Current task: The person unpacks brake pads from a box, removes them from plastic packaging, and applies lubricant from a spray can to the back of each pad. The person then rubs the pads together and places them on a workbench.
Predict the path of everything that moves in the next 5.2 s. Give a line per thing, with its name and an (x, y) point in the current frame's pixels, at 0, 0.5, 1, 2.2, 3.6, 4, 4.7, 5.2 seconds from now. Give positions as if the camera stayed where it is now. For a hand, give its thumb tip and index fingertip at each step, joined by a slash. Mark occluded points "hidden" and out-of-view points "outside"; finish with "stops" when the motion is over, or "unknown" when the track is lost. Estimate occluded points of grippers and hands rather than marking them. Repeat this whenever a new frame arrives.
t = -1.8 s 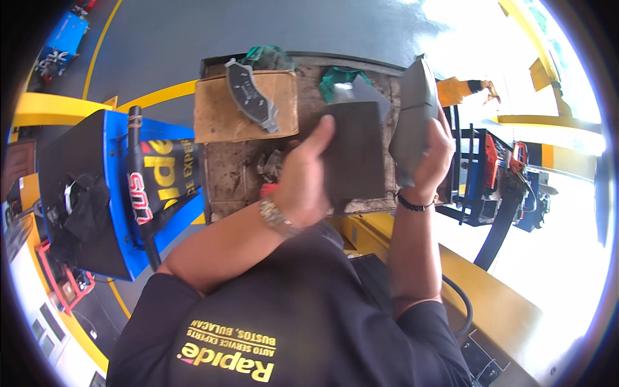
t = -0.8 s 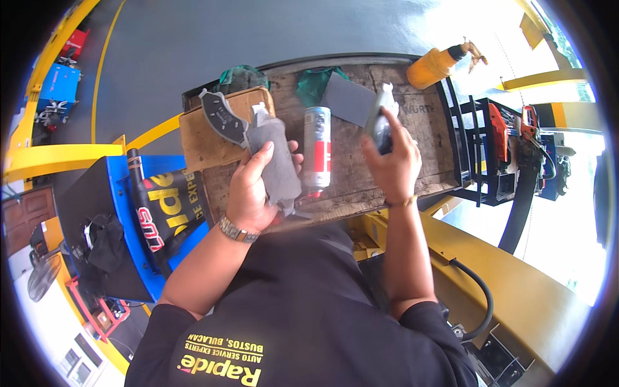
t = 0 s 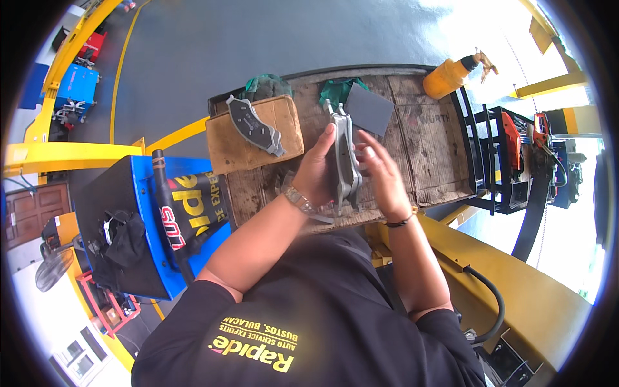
grey curved brake pad: (350, 160) (360, 122) (371, 129) (350, 114) (378, 81) (348, 106) (338, 140) (334, 142)
grey curved brake pad: (339, 160) hidden hidden (335, 113) hidden (328, 99) (321, 131) (318, 131)
left hand: (324, 126)/(349, 134) (359, 119)/(371, 121) (344, 109)/(373, 128) (324, 100)/(359, 106) (356, 83)/(383, 84) (321, 90)/(358, 97) (302, 107)/(346, 112) (304, 117)/(346, 122)
right hand: (368, 152)/(362, 134) (361, 142)/(367, 124) (383, 152)/(370, 115) (339, 145)/(353, 102) (377, 98)/(382, 75) (344, 123)/(359, 89) (325, 180)/(338, 130) (323, 174)/(338, 126)

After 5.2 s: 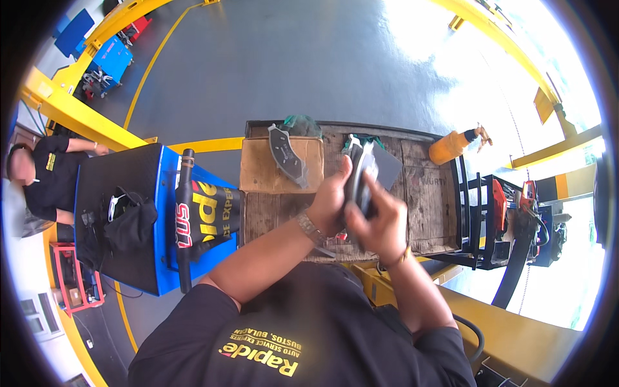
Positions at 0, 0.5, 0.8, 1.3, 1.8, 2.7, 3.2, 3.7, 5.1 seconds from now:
grey curved brake pad: (366, 182) (410, 202) (380, 214) (352, 217) (354, 220) (377, 175) (360, 158) (364, 158) (417, 189)
grey curved brake pad: (352, 172) (312, 213) (295, 219) (278, 219) (289, 206) (356, 166) hidden hidden hidden
dark grey sandpaper sheet: hidden (314, 208) (295, 214) (280, 213) (291, 202) hidden hidden hidden hidden
left hand: (345, 158)/(374, 169) (289, 182)/(328, 185) (264, 188)/(307, 185) (248, 193)/(291, 188) (261, 180)/(299, 179) (350, 171)/(372, 178) (336, 167)/(360, 169) (349, 154)/(367, 165) (400, 172)/(405, 178)
right hand: (353, 205)/(371, 171) (429, 205)/(396, 198) (405, 208)/(374, 207) (378, 198)/(340, 196) (382, 201)/(334, 193) (362, 187)/(377, 165) (352, 166)/(364, 147) (359, 163)/(367, 145) (407, 196)/(417, 180)

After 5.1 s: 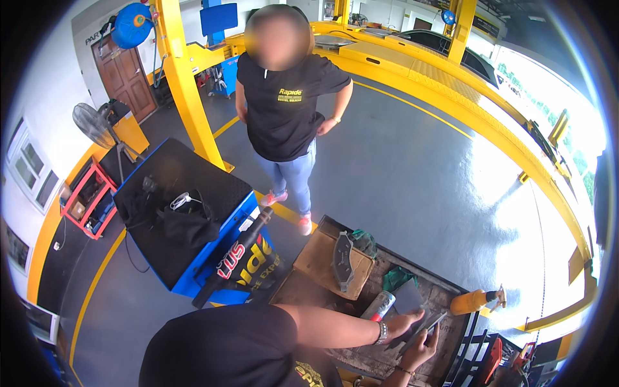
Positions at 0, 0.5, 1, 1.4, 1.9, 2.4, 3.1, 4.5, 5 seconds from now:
grey curved brake pad: (430, 327) (430, 348) (434, 352) (422, 355) (419, 345) (418, 356) (434, 348) stops
grey curved brake pad: hidden (378, 299) (378, 304) (386, 297) (412, 336) (403, 345) hidden hidden hidden
dark grey sandpaper sheet: hidden (378, 303) (388, 313) (395, 321) (395, 321) (395, 321) (395, 321) (396, 318) (394, 306)
grey curved brake pad: (342, 260) (342, 260) (342, 260) (342, 260) (342, 260) (342, 260) (342, 260) (299, 286) (311, 283)
left hand: (424, 309)/(425, 315) (385, 297)/(390, 298) (371, 311)/(379, 299) (391, 302)/(387, 295) (403, 339)/(427, 331) (394, 343)/(413, 353) (321, 286)/(339, 276) (287, 261)/(309, 275) (294, 260)/(322, 275)
right hand: (420, 330)/(434, 320) (430, 355)/(421, 343) (433, 361)/(428, 350) (421, 361)/(417, 350) (423, 332)/(414, 321) (417, 341)/(409, 328) (418, 361)/(439, 350) (387, 327)/(402, 334) (400, 314)/(399, 315)

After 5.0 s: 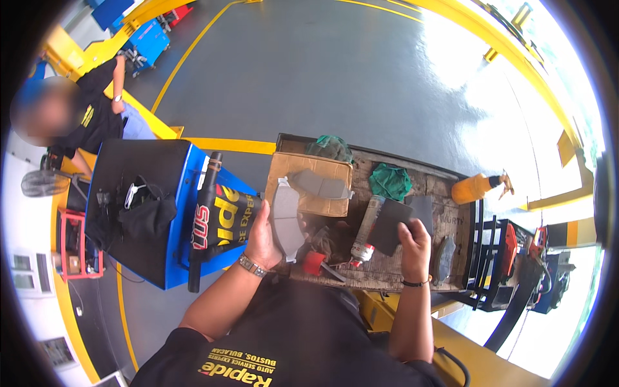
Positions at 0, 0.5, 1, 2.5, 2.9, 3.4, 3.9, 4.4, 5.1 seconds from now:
dark grey sandpaper sheet: (389, 227) (261, 243) (274, 231) (396, 201) (396, 214) (415, 220) (417, 218) (419, 207) (433, 206)
grey curved brake pad: (286, 220) (279, 223) (303, 199) (383, 195) (390, 209) (403, 213) (407, 211) (410, 202) (432, 202)
grey curved brake pad: (320, 185) (319, 184) hidden (396, 225) (410, 228) (407, 236) (413, 231) (399, 229) (441, 209)
left hand: (257, 201)/(295, 205) (282, 228)/(291, 213) (301, 191)/(315, 188) (360, 188)/(402, 200) (373, 192)/(403, 202) (392, 203)/(415, 220) (402, 206)/(414, 209) (402, 201)/(412, 205) (426, 201)/(438, 201)
right hand: (400, 224)/(399, 225) (323, 190)/(330, 168) (394, 188)/(377, 177) (390, 232)/(419, 218) (402, 228)/(426, 216) (393, 249)/(422, 228) (404, 239)/(428, 218) (399, 223)/(423, 205) (447, 195)/(462, 183)

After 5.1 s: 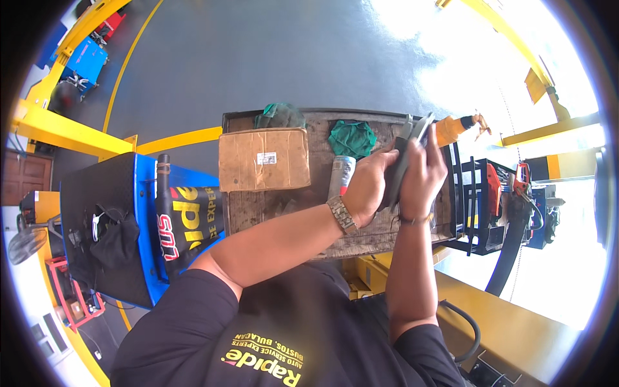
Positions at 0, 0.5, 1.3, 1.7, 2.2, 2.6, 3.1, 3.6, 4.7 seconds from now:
dark grey sandpaper sheet: (395, 169) (388, 163) (383, 150) (385, 150) (392, 136) (394, 124) (399, 126) (396, 123) (369, 111)
grey curved brake pad: (399, 155) (391, 148) (387, 137) (387, 140) (388, 129) (391, 117) (396, 116) (392, 113) (363, 104)
grey curved brake pad: (410, 160) (400, 154) (390, 167) (381, 196) (380, 198) (390, 175) (394, 160) (390, 131) (398, 197)
left hand: (391, 154)/(405, 152) (385, 146)/(402, 145) (380, 136)/(397, 134) (382, 143)/(399, 138) (383, 140)/(386, 123) (390, 138)/(388, 108) (392, 141)/(394, 110) (393, 130)/(397, 102) (342, 89)/(368, 91)
right hand: (414, 144)/(429, 127) (409, 127)/(425, 118) (390, 157)/(412, 133) (387, 182)/(413, 150) (388, 181)/(411, 150) (401, 155)/(413, 132) (413, 131)/(416, 114) (412, 105)/(414, 97) (416, 177)/(390, 152)

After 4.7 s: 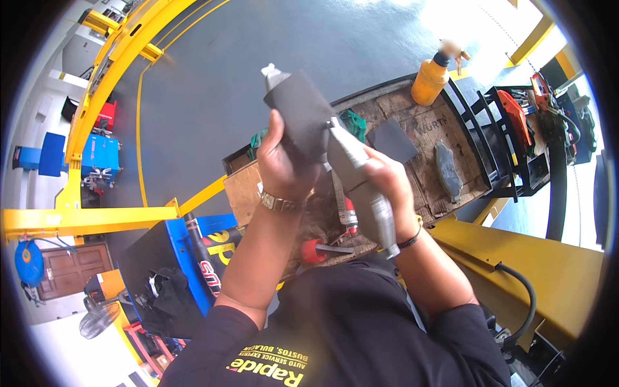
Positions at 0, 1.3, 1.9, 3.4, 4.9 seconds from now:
dark grey sandpaper sheet: (302, 114) hidden hidden (341, 130) (338, 141)
grey curved brake pad: (292, 111) hidden (351, 153) (336, 127) (326, 129)
grey curved brake pad: (363, 186) (350, 169) (362, 157) (357, 165) (364, 142)
left hand: (262, 112)/(292, 96) (328, 160)/(337, 154) (341, 146)/(365, 148) (342, 150)/(346, 130) (327, 142)/(353, 114)
right hand: (367, 158)/(341, 142) (354, 162)/(354, 143) (353, 151)/(367, 132) (358, 149)/(362, 124) (366, 106)/(376, 81)

